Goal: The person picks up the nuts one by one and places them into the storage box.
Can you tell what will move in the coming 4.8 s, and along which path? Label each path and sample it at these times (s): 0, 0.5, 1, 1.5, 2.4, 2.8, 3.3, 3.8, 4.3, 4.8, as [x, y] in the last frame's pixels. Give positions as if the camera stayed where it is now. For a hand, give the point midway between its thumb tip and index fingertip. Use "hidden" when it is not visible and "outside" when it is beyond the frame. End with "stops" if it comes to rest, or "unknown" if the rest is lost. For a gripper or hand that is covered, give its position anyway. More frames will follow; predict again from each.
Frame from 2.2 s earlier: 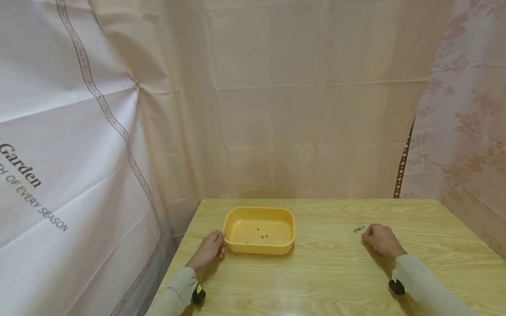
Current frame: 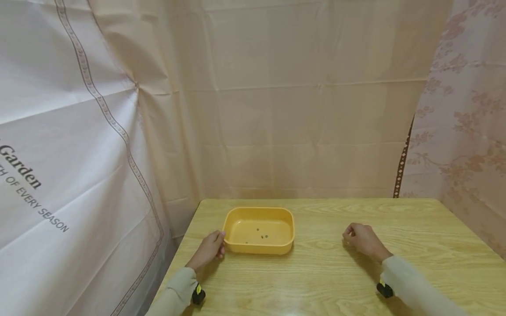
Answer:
small metal nut: [344, 236] [338, 235] [334, 236] [329, 235] [320, 236] [315, 237] [308, 238] [301, 239] [296, 240] [294, 240]
right hand: [345, 236] [340, 236] [334, 236] [330, 236] [322, 236] [317, 236] [308, 238] [302, 238] [297, 240] [295, 239]

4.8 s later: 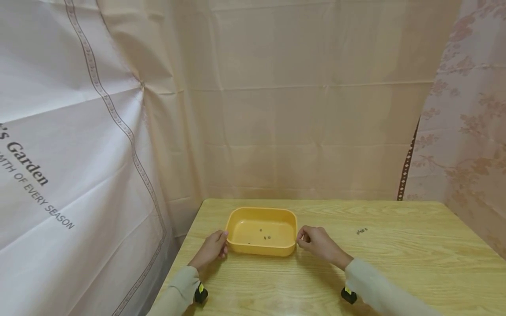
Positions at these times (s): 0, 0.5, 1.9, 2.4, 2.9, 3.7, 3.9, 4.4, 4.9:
small metal nut: [296, 241] [293, 240] [263, 226] stops
right hand: [298, 240] [292, 241] [303, 236] [311, 235] [321, 234] [337, 234] [342, 234] [351, 233] [358, 233]

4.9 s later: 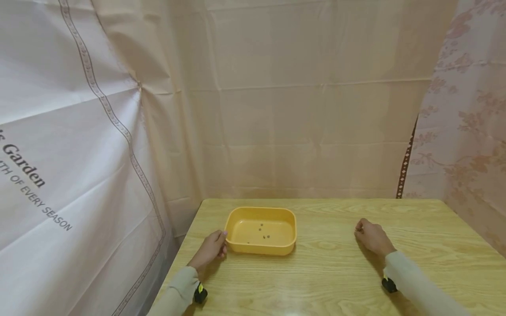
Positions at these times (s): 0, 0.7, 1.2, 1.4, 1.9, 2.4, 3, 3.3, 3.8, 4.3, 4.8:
small metal nut: hidden hidden hidden hidden hidden [358, 234] [359, 235] [357, 234] [352, 233] [346, 233] [341, 233]
right hand: [357, 231] [358, 231] [358, 232] [358, 232] [358, 234] [364, 239] [363, 238] [360, 236] [354, 235] [347, 234] [343, 234]

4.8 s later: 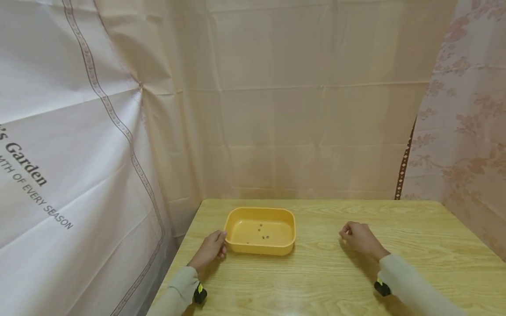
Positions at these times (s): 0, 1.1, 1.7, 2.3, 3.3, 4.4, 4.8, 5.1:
small metal nut: [340, 233] [331, 233] [324, 233] [316, 233] [306, 234] [295, 238] stops
right hand: [342, 234] [333, 233] [325, 233] [318, 234] [307, 236] [296, 238] [293, 238] [292, 238]

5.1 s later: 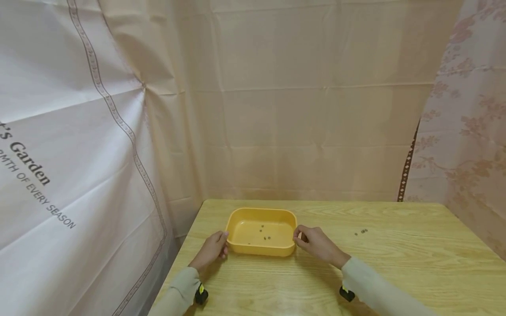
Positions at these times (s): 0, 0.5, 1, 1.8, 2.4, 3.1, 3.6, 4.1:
small metal nut: [294, 240] [265, 241] stops
right hand: [294, 240] [294, 240] [303, 236] [322, 234] [332, 234] [346, 233] [352, 233] [358, 234]

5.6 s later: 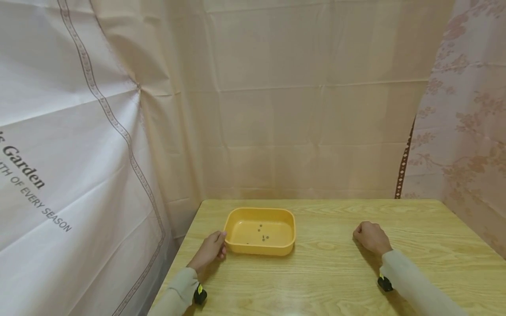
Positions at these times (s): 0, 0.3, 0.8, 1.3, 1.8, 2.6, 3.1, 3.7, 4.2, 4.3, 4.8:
small metal nut: [353, 233] [352, 234] [349, 235] [345, 235] [340, 234] [335, 235] [331, 235] [325, 236] [318, 235] [318, 235] [312, 237]
right hand: [361, 238] [357, 237] [354, 235] [348, 234] [343, 234] [337, 235] [332, 235] [326, 235] [321, 236] [320, 236] [314, 236]

